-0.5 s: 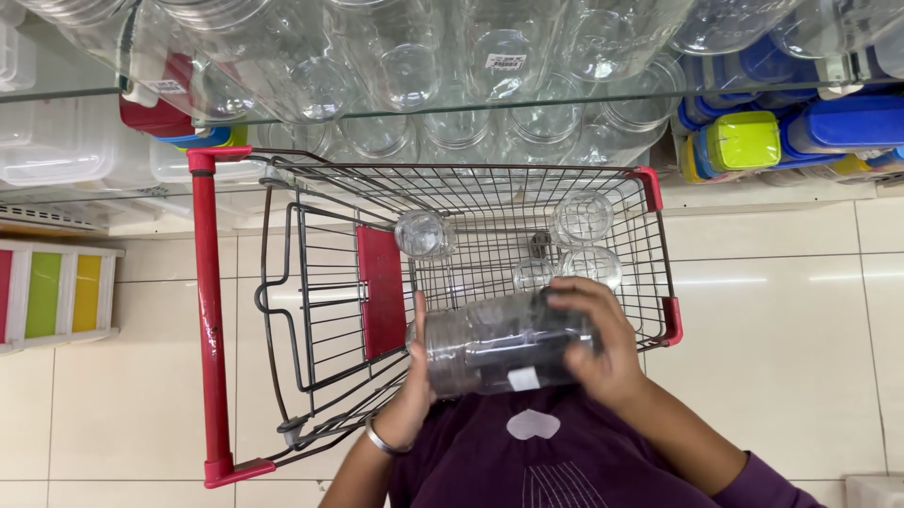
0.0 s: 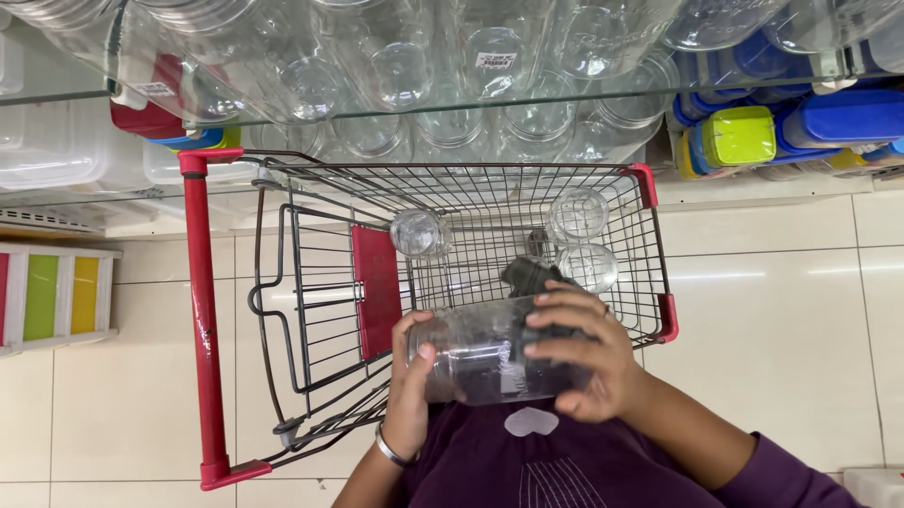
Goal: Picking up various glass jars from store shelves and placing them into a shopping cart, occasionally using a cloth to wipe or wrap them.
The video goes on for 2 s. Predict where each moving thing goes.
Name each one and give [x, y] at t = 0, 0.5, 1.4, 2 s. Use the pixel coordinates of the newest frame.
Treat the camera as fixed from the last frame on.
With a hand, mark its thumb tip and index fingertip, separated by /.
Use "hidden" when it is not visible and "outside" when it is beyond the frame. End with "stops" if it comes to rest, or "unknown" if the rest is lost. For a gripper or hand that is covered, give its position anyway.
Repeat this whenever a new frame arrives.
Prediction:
large clear jar with lid: [500, 351] [503, 340] [561, 268] [569, 228]
left hand: [424, 344]/[428, 313] [477, 384]/[447, 334] [579, 290]/[565, 230] [584, 260]/[511, 180]
right hand: [554, 408]/[530, 356] [576, 296]/[540, 271] [596, 267]/[606, 239] [561, 285]/[603, 209]

